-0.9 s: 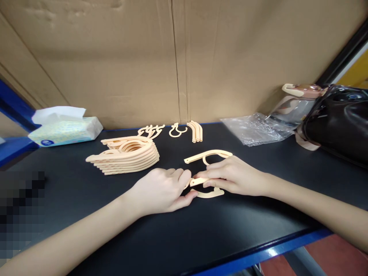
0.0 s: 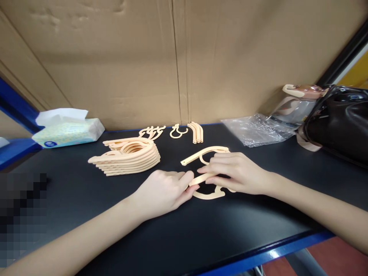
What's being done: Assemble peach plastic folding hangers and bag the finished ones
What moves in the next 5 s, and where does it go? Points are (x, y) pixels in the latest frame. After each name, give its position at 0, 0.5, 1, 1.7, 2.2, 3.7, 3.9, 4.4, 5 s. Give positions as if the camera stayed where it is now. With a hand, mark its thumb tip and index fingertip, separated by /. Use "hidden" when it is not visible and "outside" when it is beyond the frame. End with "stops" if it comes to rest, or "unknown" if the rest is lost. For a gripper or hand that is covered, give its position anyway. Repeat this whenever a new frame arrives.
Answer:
peach folding hanger: (207, 166) (211, 172) (211, 171) (213, 169) (214, 170) (199, 171) (192, 177) (183, 178) (180, 178)
left hand: (197, 185)/(185, 189) (196, 189)/(184, 192) (187, 191)/(186, 194) (191, 181)/(199, 172) (200, 197)/(200, 181) (188, 173)/(187, 163) (188, 172)/(188, 166) (181, 170)/(186, 171) (172, 172)/(179, 174)
right hand: (208, 181)/(200, 174) (213, 162)/(211, 165) (212, 159)/(207, 159) (214, 155)/(207, 154) (214, 155)/(209, 154) (208, 171)/(201, 171) (207, 179)/(194, 177) (208, 177)/(199, 172) (219, 204)/(223, 195)

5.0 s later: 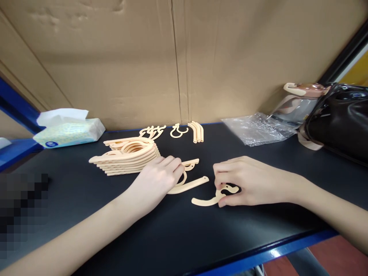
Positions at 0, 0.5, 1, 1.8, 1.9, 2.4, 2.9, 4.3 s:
peach folding hanger: (181, 177) (187, 177) (188, 177) (189, 174) (189, 174) (192, 174) (189, 168) (192, 170)
peach notched hanger end piece: (217, 197) (229, 179) (221, 171) (219, 171) (219, 171) (215, 168) (214, 162) (215, 170)
left hand: (172, 171)/(180, 173) (194, 188)/(194, 185) (196, 188)/(187, 192) (196, 184)/(193, 185) (196, 184)/(193, 184) (195, 184)/(199, 177) (194, 178)/(193, 180) (194, 180)/(196, 182)
right hand: (220, 203)/(224, 194) (229, 172)/(230, 185) (216, 173)/(222, 174) (219, 170)/(220, 174) (220, 169)/(221, 174) (215, 169)/(219, 173) (212, 164)/(208, 164) (208, 173)/(211, 177)

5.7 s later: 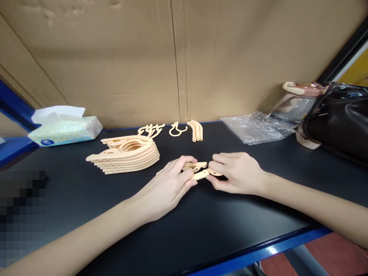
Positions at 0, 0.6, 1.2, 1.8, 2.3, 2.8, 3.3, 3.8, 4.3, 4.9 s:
peach folding hanger: (192, 172) (192, 172) (191, 169) (192, 171) (192, 171) (189, 173) (182, 180) (183, 174) (182, 178) (183, 180)
peach notched hanger end piece: (217, 173) (216, 172) (215, 168) (215, 172) (214, 173) (216, 178) (213, 194) (202, 173) (194, 187) hidden
left hand: (194, 181)/(198, 181) (194, 181)/(197, 180) (195, 179)/(197, 179) (195, 181)/(198, 178) (195, 180)/(200, 175) (197, 183)/(194, 179) (185, 174)/(192, 164) (187, 171)/(193, 162) (183, 165)/(188, 166) (185, 169)/(192, 172)
right hand: (207, 175)/(216, 173) (205, 177)/(215, 176) (202, 174)/(219, 177) (204, 176)/(213, 178) (204, 176)/(213, 175) (207, 183)/(217, 179) (220, 200)/(215, 200) (206, 190)/(207, 184) (211, 200)/(211, 200) (212, 190)/(207, 197)

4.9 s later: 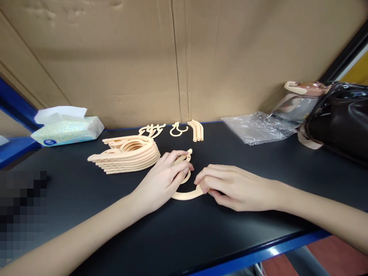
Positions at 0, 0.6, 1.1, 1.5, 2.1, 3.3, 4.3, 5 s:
peach folding hanger: (184, 180) (189, 183) (209, 185) (211, 192) (201, 175) (203, 184) (127, 139) (128, 143)
left hand: (186, 169)/(193, 172) (190, 175)/(199, 176) (190, 185)/(201, 173) (201, 207)/(206, 168) (197, 194)/(195, 156) (202, 201)/(200, 162) (130, 148)/(132, 125) (130, 149)/(132, 128)
right hand: (213, 191)/(208, 197) (211, 180)/(210, 187) (215, 163)/(210, 170) (218, 178)/(208, 187) (209, 168)/(215, 174) (203, 179)/(212, 181) (205, 167)/(204, 174) (206, 172)/(205, 177)

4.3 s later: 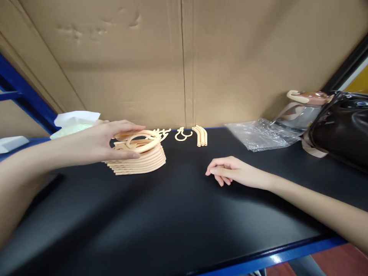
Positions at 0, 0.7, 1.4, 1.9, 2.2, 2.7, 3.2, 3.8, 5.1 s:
peach folding hanger: (138, 142) (138, 145) (138, 146) (134, 148) stops
pair of peach curved hanger arms: (204, 135) (204, 135) (204, 135) (204, 135) (204, 135) (204, 135) (203, 134) (207, 132) (216, 136)
left hand: (142, 150)/(143, 129) (141, 151)/(143, 132) (142, 153)/(144, 130) (190, 178)/(197, 167) (194, 189)/(201, 171) stops
right hand: (210, 170)/(209, 178) (211, 175)/(209, 181) (210, 175)/(209, 181) (212, 171)/(210, 177) (213, 166)/(214, 170) (208, 141)/(210, 143) (199, 131)/(204, 127) (203, 127)/(206, 126) (210, 134)/(212, 126)

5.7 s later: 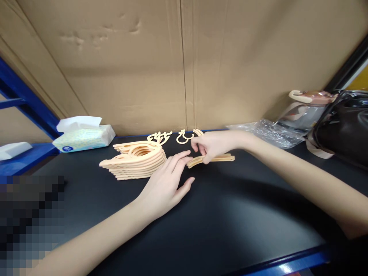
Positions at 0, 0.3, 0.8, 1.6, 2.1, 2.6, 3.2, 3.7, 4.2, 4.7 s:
pair of peach curved hanger arms: (211, 159) (208, 168) (208, 172) (208, 172) (208, 174) (217, 192) (218, 200) stops
peach hanger hook: (182, 139) (182, 139) (182, 139) (180, 139) (178, 143) (192, 169) (190, 179) stops
left hand: (192, 177)/(194, 162) (189, 176)/(191, 175) (188, 179)/(190, 177) (189, 180)/(191, 177) (189, 180)/(191, 177) (198, 208)/(193, 204) (203, 226)/(191, 213) (199, 203)/(191, 202) (198, 201)/(191, 201) (198, 200)/(190, 201)
right hand: (207, 161)/(198, 154) (204, 173)/(195, 166) (206, 176)/(199, 170) (186, 142)/(186, 142) (184, 147)/(185, 147) (200, 174)/(202, 178) (187, 166)/(194, 168) (167, 133)/(159, 134) (154, 137)/(146, 140) (159, 134)/(156, 135)

